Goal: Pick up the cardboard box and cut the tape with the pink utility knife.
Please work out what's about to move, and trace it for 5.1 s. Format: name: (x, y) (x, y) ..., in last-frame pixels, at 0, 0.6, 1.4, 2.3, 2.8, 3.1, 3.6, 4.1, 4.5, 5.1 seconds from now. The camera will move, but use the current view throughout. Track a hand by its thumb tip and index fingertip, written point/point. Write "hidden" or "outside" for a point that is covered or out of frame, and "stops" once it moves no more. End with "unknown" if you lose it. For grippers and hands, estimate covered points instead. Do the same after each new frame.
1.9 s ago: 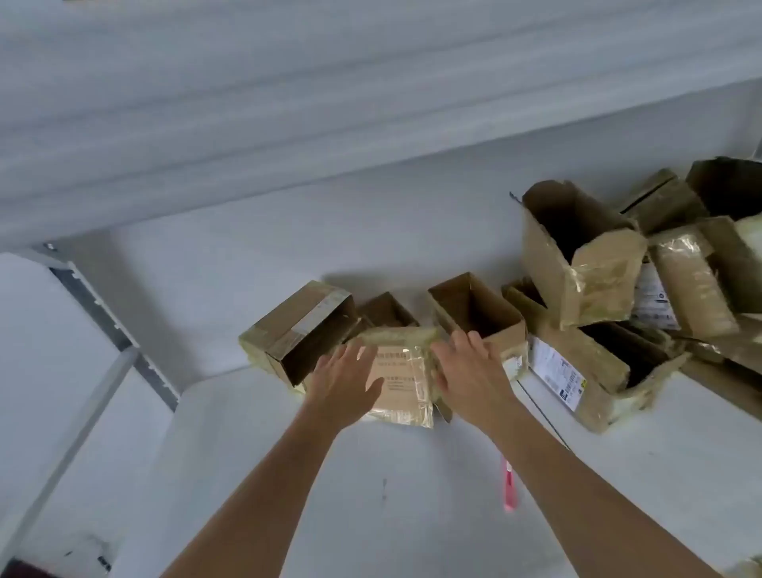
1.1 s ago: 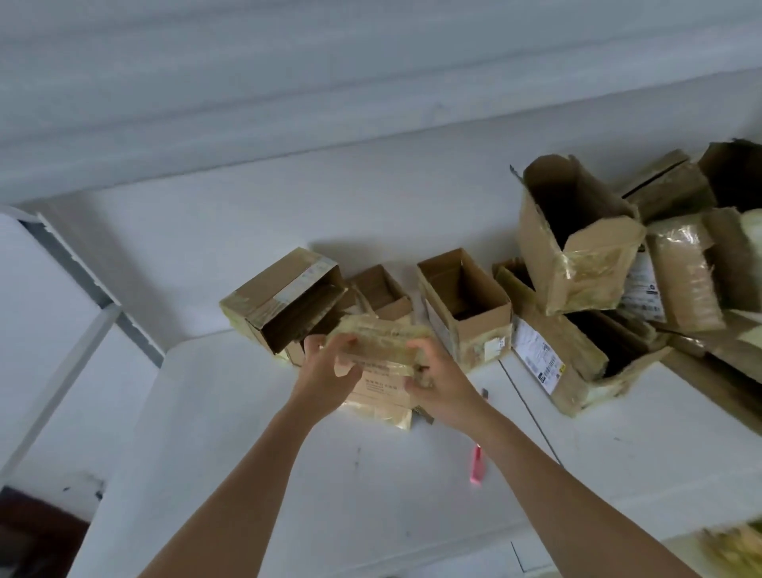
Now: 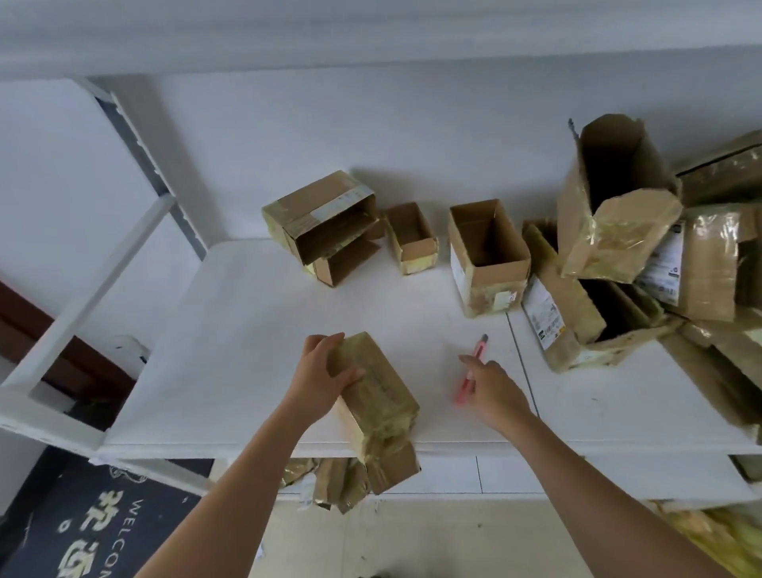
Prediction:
small taped cardboard box with printing and label: (374, 403) (361, 401) (358, 401) (359, 402) (360, 400) (377, 386) (376, 349) (381, 345) stops
pink utility knife: (472, 368) (440, 355) (389, 355) (377, 367) (405, 392) (429, 401) (513, 421) (473, 359) (460, 355) (457, 357)
left hand: (360, 367)/(343, 334) (346, 370)/(328, 340) (357, 418)/(342, 360) (354, 423)/(343, 364) (356, 414)/(342, 359) (380, 396)/(359, 350) (391, 379)/(355, 347) (388, 354)/(380, 319) (389, 346)/(383, 316) (389, 347)/(383, 318)
right hand: (468, 384)/(460, 353) (445, 359)/(454, 357) (361, 339)/(360, 337) (351, 359)/(355, 365) (372, 392)/(379, 406) (399, 391)/(403, 403) (478, 398)/(479, 401) (446, 333)/(445, 336) (440, 332)/(436, 336) (435, 339)/(434, 346)

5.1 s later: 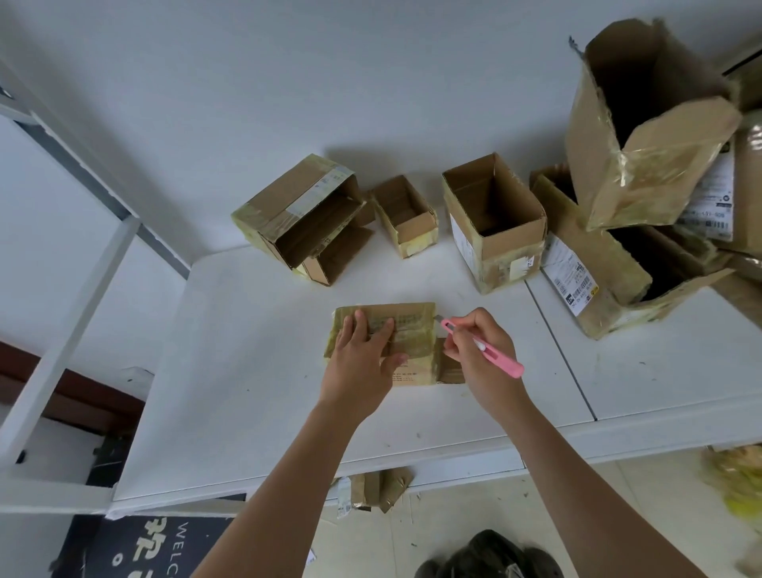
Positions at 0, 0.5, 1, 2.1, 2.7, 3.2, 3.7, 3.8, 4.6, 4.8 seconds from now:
small taped cardboard box with printing and label: (391, 343) (390, 344) (366, 367) (377, 382) stops
pink utility knife: (482, 347) (489, 385) (454, 364) (454, 366) (445, 355) (457, 368) (468, 378) (470, 381) (481, 386) (498, 405)
left hand: (401, 347)/(389, 314) (402, 349)/(389, 313) (335, 363)/(370, 335) (379, 396)/(370, 345) stops
right hand: (452, 330)/(453, 339) (457, 367)/(455, 372) (432, 337)/(431, 338) (424, 343)/(420, 345) (417, 343)/(414, 350) (430, 356)/(430, 366) (439, 365)/(437, 372) (439, 368)/(438, 375) (446, 367)/(442, 376) (457, 388)/(454, 398)

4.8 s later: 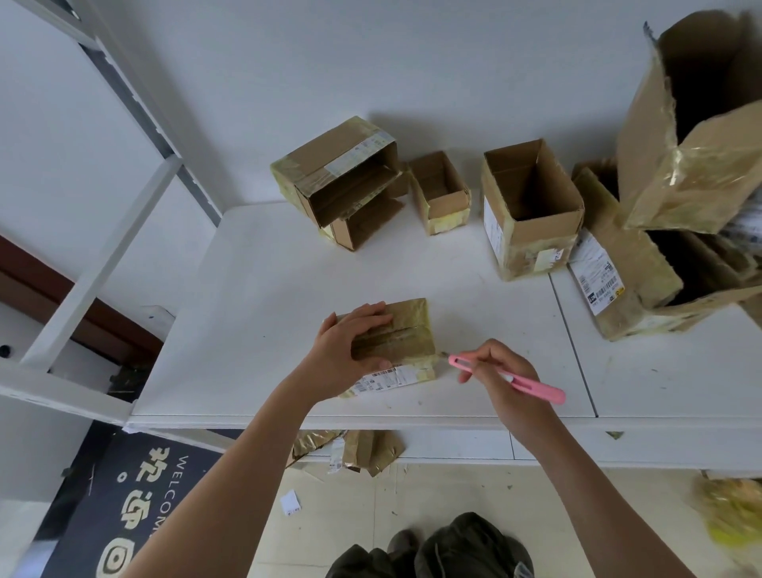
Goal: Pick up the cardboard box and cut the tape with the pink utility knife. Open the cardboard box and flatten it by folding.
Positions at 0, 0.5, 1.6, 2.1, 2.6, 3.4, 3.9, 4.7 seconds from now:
small taped cardboard box with printing and label: (389, 347) (390, 347) (384, 359) (375, 359) (366, 333) (379, 335) (373, 342) (370, 346)
pink utility knife: (506, 378) (493, 362) (499, 360) (492, 348) stops
left hand: (387, 359)/(390, 312) (388, 360)/(390, 312) (399, 343)/(374, 304) (364, 337)/(359, 339) (341, 333)/(354, 331) (356, 319)/(358, 318) (343, 326)/(347, 320) (345, 317)/(348, 304)
right hand: (466, 361)/(461, 370) (457, 345)/(453, 354) (508, 361)/(506, 335) (402, 350)/(408, 321) (352, 331)/(396, 313) (404, 332)/(413, 318) (418, 345)/(413, 287) (401, 338)/(412, 310)

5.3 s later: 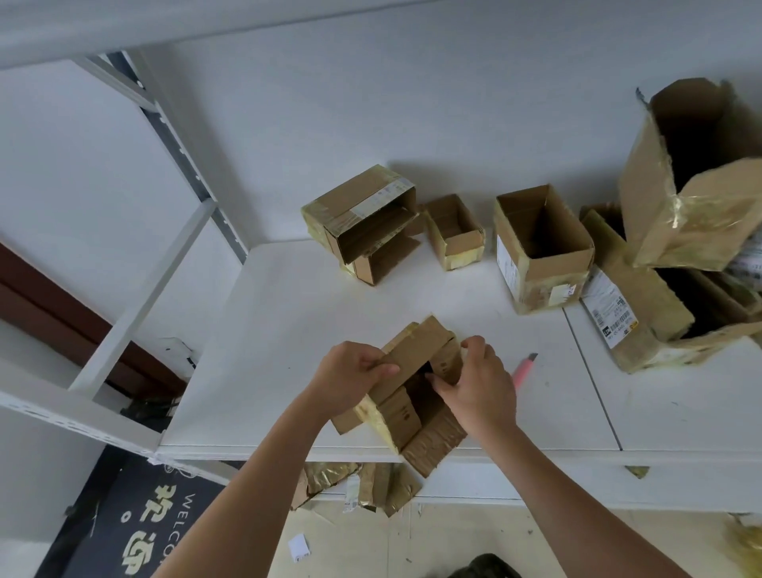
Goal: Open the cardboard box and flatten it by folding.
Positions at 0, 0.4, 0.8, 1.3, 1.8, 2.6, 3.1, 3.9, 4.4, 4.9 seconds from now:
small taped cardboard box with printing and label: (411, 391) (384, 384) (378, 384) (360, 391) (358, 357) (377, 364) (347, 337) (353, 385) (348, 394) (278, 362)
left hand: (396, 363)/(383, 381) (350, 346)/(337, 342) (359, 375)/(334, 332) (331, 384)/(316, 397) (298, 342)/(311, 335) (349, 337)/(336, 350) (306, 338)/(297, 350) (344, 416)/(351, 372) (358, 409)/(336, 379) (291, 394)/(276, 366)
right hand: (422, 372)/(459, 347) (437, 364)/(435, 361) (431, 365)/(427, 358) (439, 386)/(418, 387) (442, 307)/(428, 297) (411, 370)/(434, 327) (447, 369)/(411, 336) (384, 408)/(383, 370) (404, 431)/(406, 397) (321, 399)/(317, 371)

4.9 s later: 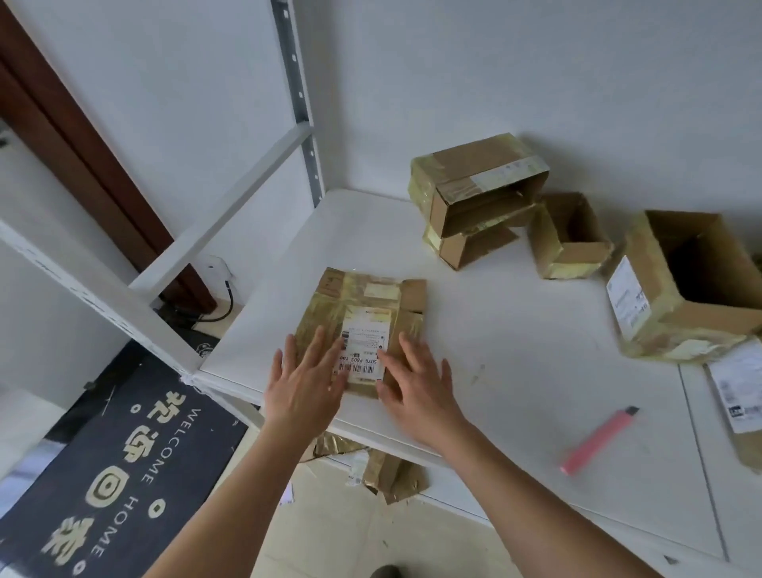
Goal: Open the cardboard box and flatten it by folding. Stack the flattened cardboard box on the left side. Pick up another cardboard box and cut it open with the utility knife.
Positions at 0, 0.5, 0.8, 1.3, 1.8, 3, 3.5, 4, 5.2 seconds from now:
small taped cardboard box with printing and label: (363, 331) (310, 310) (311, 309) (304, 306) stops
pink utility knife: (599, 440) (599, 440) (599, 440) (599, 440) (599, 440) (599, 440) (599, 440) (619, 394) (555, 382)
long taped cardboard box: (479, 185) (479, 185) (479, 185) (479, 185) (479, 185) (485, 291) (480, 370) (502, 389) (500, 388)
left hand: (348, 363)/(338, 327) (273, 343)/(278, 307) (274, 345)/(279, 313) (309, 276)/(306, 250) (407, 230)/(400, 197) (435, 269)/(421, 279) (483, 350)/(450, 353) (509, 374)/(481, 321) (504, 376)/(482, 320)
right hand: (379, 378)/(379, 346) (323, 363)/(318, 331) (321, 362)/(318, 333) (385, 308)/(368, 289) (466, 233)/(473, 193) (517, 349)/(523, 308) (565, 427)/(558, 389) (609, 391)/(621, 389) (522, 366)/(527, 380)

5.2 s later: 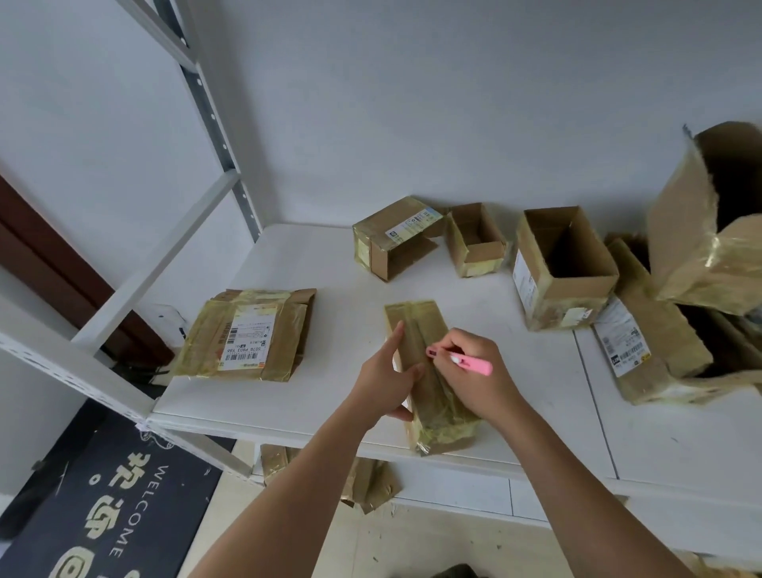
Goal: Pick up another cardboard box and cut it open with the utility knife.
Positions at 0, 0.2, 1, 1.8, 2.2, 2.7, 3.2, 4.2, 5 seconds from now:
pink utility knife: (463, 361) (492, 407) (555, 418) (557, 414) (556, 413) (551, 439) (584, 405) (565, 415) (562, 403)
long taped cardboard box: (429, 377) (430, 378) (442, 368) (443, 365) (442, 367) (442, 368) (443, 372) (441, 387) (439, 385)
left hand: (422, 364)/(402, 320) (422, 366)/(403, 321) (460, 370)/(446, 331) (473, 380)/(460, 333) (472, 380)/(458, 334) (472, 382)/(459, 335) (472, 392)/(463, 347) stops
right hand: (434, 352)/(438, 363) (459, 397)/(466, 414) (545, 378)/(543, 368) (530, 374)/(530, 377) (530, 378)/(532, 392) (528, 395)/(527, 411) (548, 367)/(550, 376) (533, 376)/(534, 380) (527, 376)/(526, 384)

